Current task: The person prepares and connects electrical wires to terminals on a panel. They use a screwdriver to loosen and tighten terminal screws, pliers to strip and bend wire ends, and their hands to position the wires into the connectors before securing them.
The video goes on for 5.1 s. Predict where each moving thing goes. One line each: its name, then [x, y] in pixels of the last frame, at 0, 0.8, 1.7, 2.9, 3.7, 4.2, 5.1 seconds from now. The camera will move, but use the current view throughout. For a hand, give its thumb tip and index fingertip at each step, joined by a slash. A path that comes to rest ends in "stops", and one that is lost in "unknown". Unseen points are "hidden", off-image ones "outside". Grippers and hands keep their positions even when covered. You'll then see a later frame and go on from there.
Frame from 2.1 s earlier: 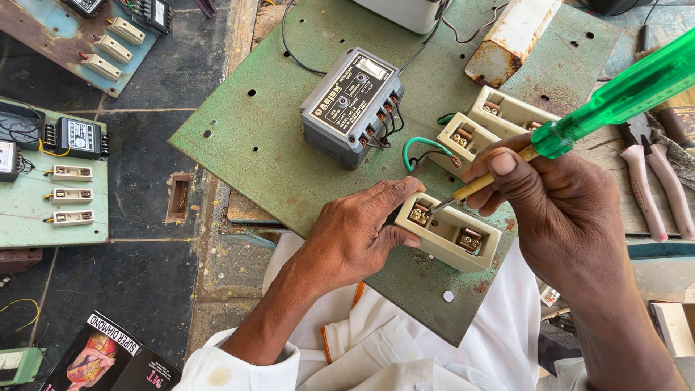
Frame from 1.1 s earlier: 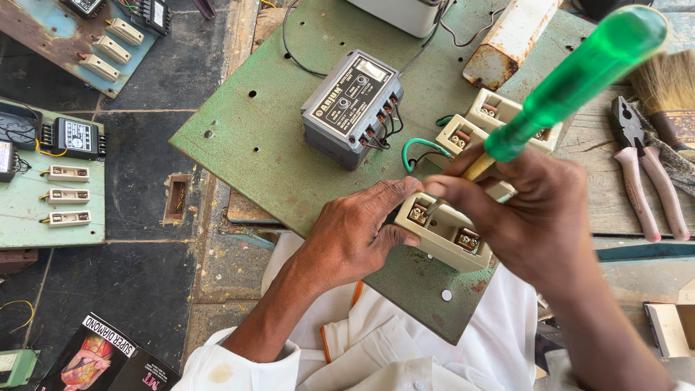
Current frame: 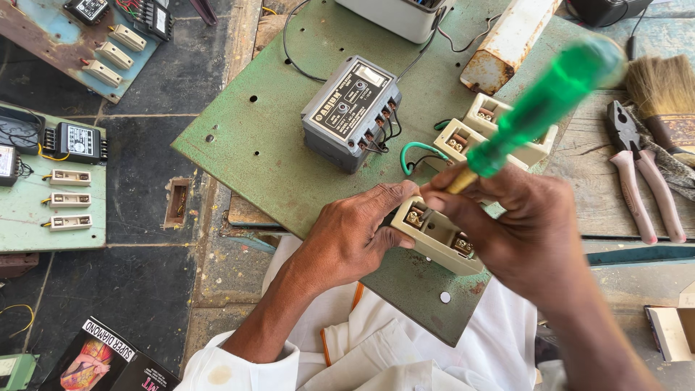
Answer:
green-handled screwdriver: [490, 157] [496, 162] [475, 182] [505, 195] [492, 204] [497, 182] [520, 213]
cream ceramic fuse holder: [440, 237] [439, 238] [447, 251] [445, 247] [445, 250] [449, 248] [448, 254]
left hand: [408, 241]/[413, 186] [408, 241]/[412, 186] [432, 218]/[426, 215] [426, 256]/[426, 213] [432, 259]/[431, 217] [436, 262]/[439, 215] [424, 268]/[437, 219]
right hand: [431, 204]/[433, 185] [434, 209]/[431, 195] [607, 187]/[461, 131] [553, 58]/[514, 146] [546, 100]/[487, 188] [545, 63]/[494, 178] [549, 107]/[525, 187]

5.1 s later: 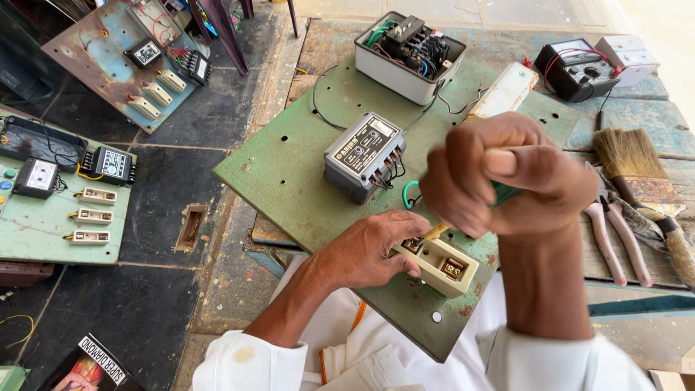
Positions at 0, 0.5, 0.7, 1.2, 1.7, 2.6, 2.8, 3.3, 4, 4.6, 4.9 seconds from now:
green-handled screwdriver: [489, 194] [478, 188] [468, 180] [457, 194] [467, 189] [441, 175] [444, 173] [453, 183] [457, 183] [455, 180] [450, 181]
left hand: [417, 276]/[429, 234] [415, 273]/[432, 234] [417, 272]/[433, 233] [416, 269]/[432, 232] [419, 269]/[432, 234] [417, 229]/[427, 224] [411, 260]/[428, 224] [409, 260]/[418, 216] stops
right hand: [502, 124]/[493, 181] [474, 105]/[469, 157] [478, 97]/[474, 160] [459, 143]/[480, 191] [510, 74]/[497, 128] [476, 70]/[444, 109] [452, 123]/[447, 89] [443, 175]/[455, 106] [437, 169]/[460, 97] [447, 169]/[468, 102] [438, 162]/[454, 102]

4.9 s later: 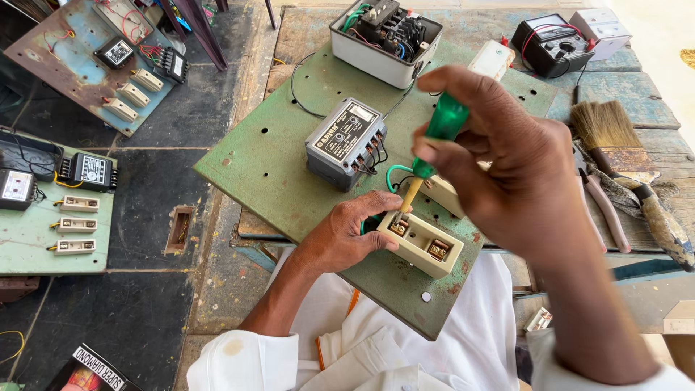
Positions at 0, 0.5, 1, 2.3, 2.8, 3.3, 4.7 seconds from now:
left hand: [396, 246]/[399, 203] [394, 250]/[402, 210] [396, 252]/[403, 212] [404, 250]/[411, 220] [400, 251]/[411, 225] [400, 252]/[410, 217] [400, 251]/[413, 216]
right hand: [412, 147]/[422, 88] [405, 126]/[416, 77] [412, 146]/[406, 81] [405, 86]/[411, 142] [405, 87]/[408, 140] [409, 78]/[415, 130] [415, 103]/[427, 162]

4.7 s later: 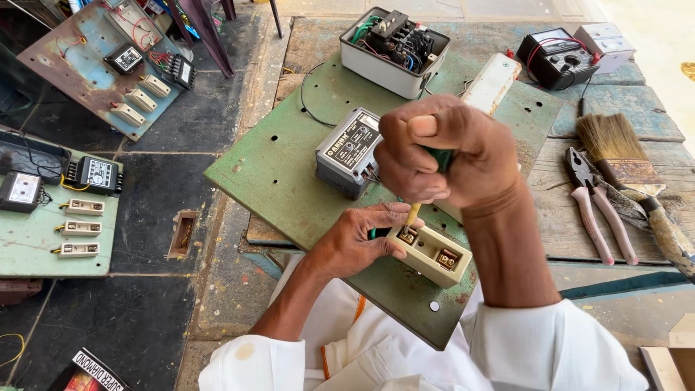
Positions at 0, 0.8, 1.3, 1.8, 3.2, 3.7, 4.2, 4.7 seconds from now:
green-handled screwdriver: [432, 172] [436, 175] [421, 174] [421, 172] [513, 142] [553, 168] [528, 151] [528, 151]
cream ceramic fuse holder: [428, 253] [418, 253] [424, 252] [425, 252] [423, 245] [425, 242] [428, 239] [439, 236]
short green wire: [372, 231] [371, 235] [370, 235] [372, 234] [370, 229] [377, 215] [384, 215] [390, 218]
left hand: [405, 256]/[418, 222] [404, 255]/[411, 219] [403, 254]/[413, 221] [403, 255]/[414, 221] [397, 253]/[405, 208] [384, 232]/[379, 207] [375, 232]/[385, 211] [383, 240]/[381, 221]
right hand: [431, 111]/[439, 169] [476, 104]/[449, 158] [420, 117]/[437, 170] [435, 71]/[438, 124] [589, 33]/[559, 76] [571, 135]/[581, 121] [415, 262]/[422, 202] [427, 261]/[425, 205]

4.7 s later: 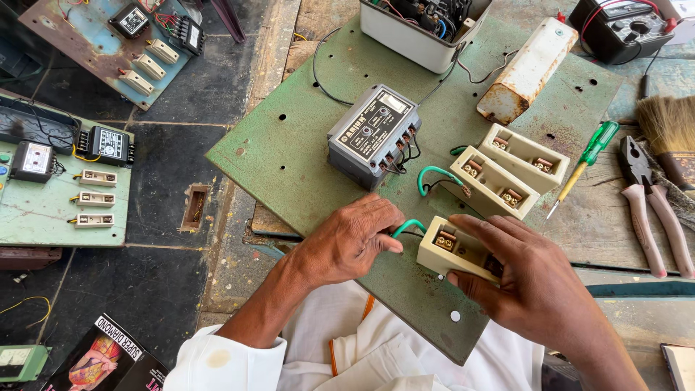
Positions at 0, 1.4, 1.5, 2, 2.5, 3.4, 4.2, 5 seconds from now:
cream ceramic fuse holder: [465, 252] [469, 247] [468, 248] [458, 249] [453, 254] [442, 263] [435, 259] [435, 262]
left hand: [399, 247]/[399, 227] [401, 239]/[397, 225] [396, 234]/[395, 221] [394, 241]/[385, 224] [381, 233]/[386, 228] [387, 232]/[387, 222] [386, 231]/[387, 226] [382, 225]/[398, 225]
right hand: [448, 278]/[450, 213] [461, 270]/[459, 212] [461, 273]/[456, 217] [453, 275]/[445, 217] [451, 281]/[445, 225] [431, 280]/[442, 229] [415, 276]/[438, 227] [420, 281]/[434, 230]

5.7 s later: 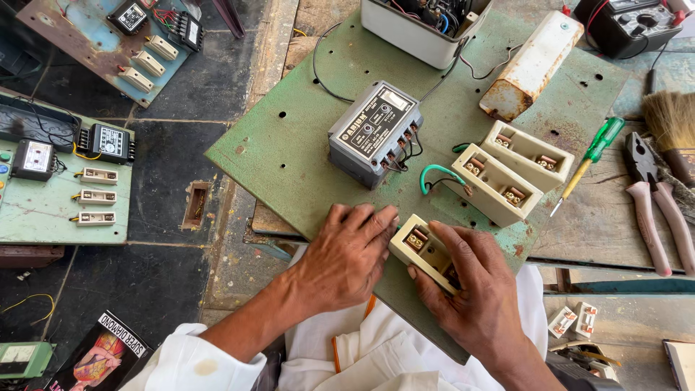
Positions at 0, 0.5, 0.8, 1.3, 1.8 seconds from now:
short green wire: [430, 166] [430, 166] [430, 166] [430, 166] [457, 187]
left hand: [385, 252]/[391, 220] [375, 262]/[393, 228] [375, 267]/[394, 228] [366, 231]/[395, 212] [446, 191]/[459, 171]
right hand: [415, 274]/[434, 224] [414, 275]/[438, 225] [421, 287]/[445, 227] [422, 304]/[451, 233] [466, 202]/[471, 190]

